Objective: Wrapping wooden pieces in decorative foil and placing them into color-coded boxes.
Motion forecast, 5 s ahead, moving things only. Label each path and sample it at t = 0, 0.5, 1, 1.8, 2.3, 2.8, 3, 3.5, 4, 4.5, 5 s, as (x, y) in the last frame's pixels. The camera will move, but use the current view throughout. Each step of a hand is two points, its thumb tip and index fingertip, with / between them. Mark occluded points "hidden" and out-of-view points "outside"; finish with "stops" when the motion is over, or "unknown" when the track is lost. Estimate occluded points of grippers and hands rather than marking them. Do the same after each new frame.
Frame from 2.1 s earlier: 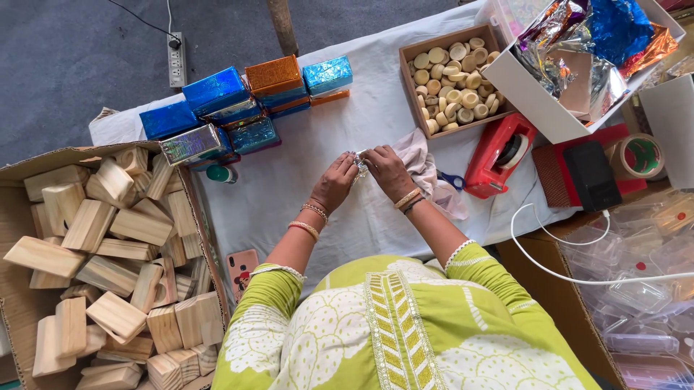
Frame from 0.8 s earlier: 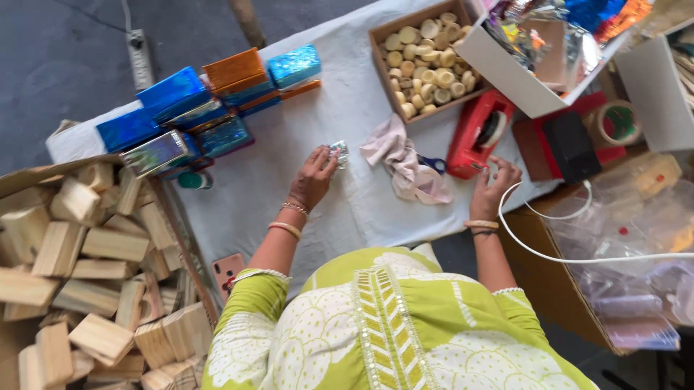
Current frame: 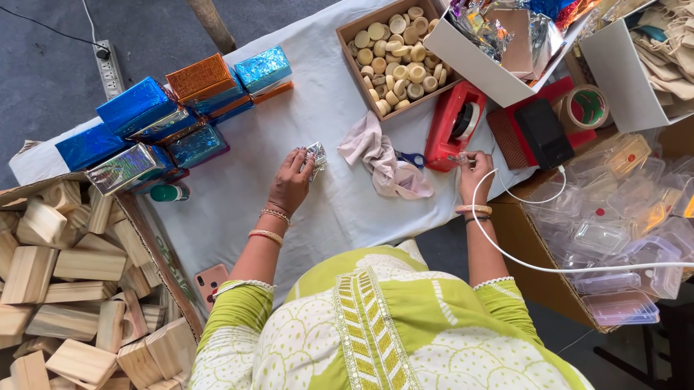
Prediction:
piece of clear tape: (461, 159) (457, 163) (449, 171) (326, 157) (315, 155) (314, 155) hidden hidden hidden hidden hidden
left hand: (305, 169)/(312, 156) (304, 170)/(310, 156) (309, 171)/(312, 156) (309, 172)/(310, 158) (305, 173)/(308, 160) (307, 173)/(308, 162) (307, 173)/(308, 162) (307, 172)/(307, 162) (317, 168)/(312, 146) (302, 174)/(294, 162) (318, 187)/(306, 170)
right hand: (461, 155)/(464, 156) (447, 165)/(468, 160) (449, 167)/(451, 171) (325, 160)/(330, 158) (316, 157)/(322, 152) (317, 162)/(326, 153) (317, 164)/(322, 153) (318, 165)/(317, 158) (320, 166)/(316, 157) (336, 183)/(338, 145) (321, 180)/(313, 149)

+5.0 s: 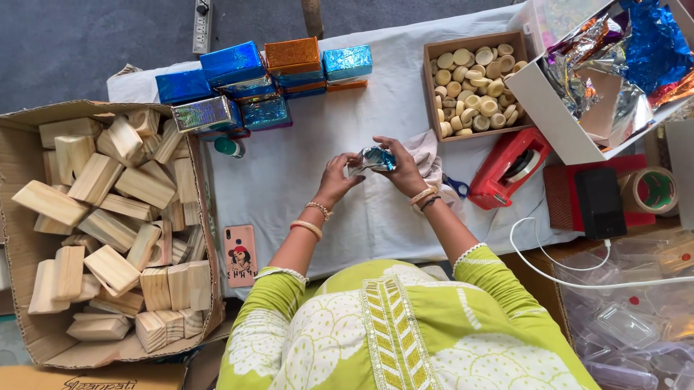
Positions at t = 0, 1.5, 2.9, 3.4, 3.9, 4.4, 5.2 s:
left hand: (363, 177)/(357, 157) (369, 167)/(366, 155) (365, 160)/(364, 156) (365, 159)/(363, 157) (365, 155)/(362, 157) (363, 168)/(353, 168) (363, 162)/(354, 160)
right hand: (370, 169)/(374, 138) (374, 157)/(377, 153) (374, 152)/(382, 136) (375, 160)/(389, 142) (370, 162)/(372, 151) stops

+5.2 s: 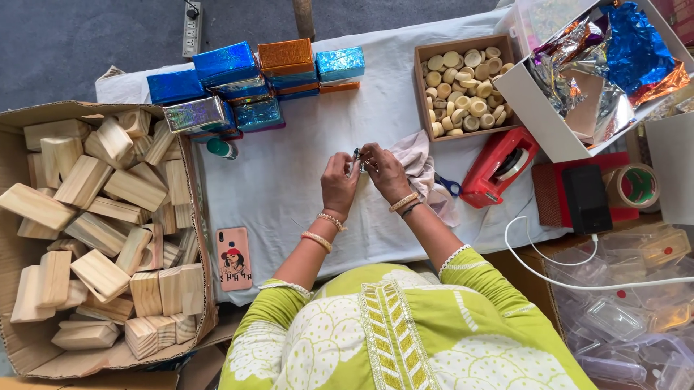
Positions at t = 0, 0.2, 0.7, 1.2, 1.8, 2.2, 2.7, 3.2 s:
left hand: (359, 163)/(351, 162) (358, 172)/(347, 167) (356, 168)/(354, 164) (357, 174)/(360, 164) (359, 178)/(364, 164) (360, 178)/(364, 165) stops
right hand: (365, 165)/(364, 150) (365, 166)/(364, 149) (364, 166)/(363, 149) (366, 165)/(362, 145) (374, 157)/(364, 145) (370, 148)/(363, 150) (366, 159)/(364, 155) (369, 172)/(364, 162)

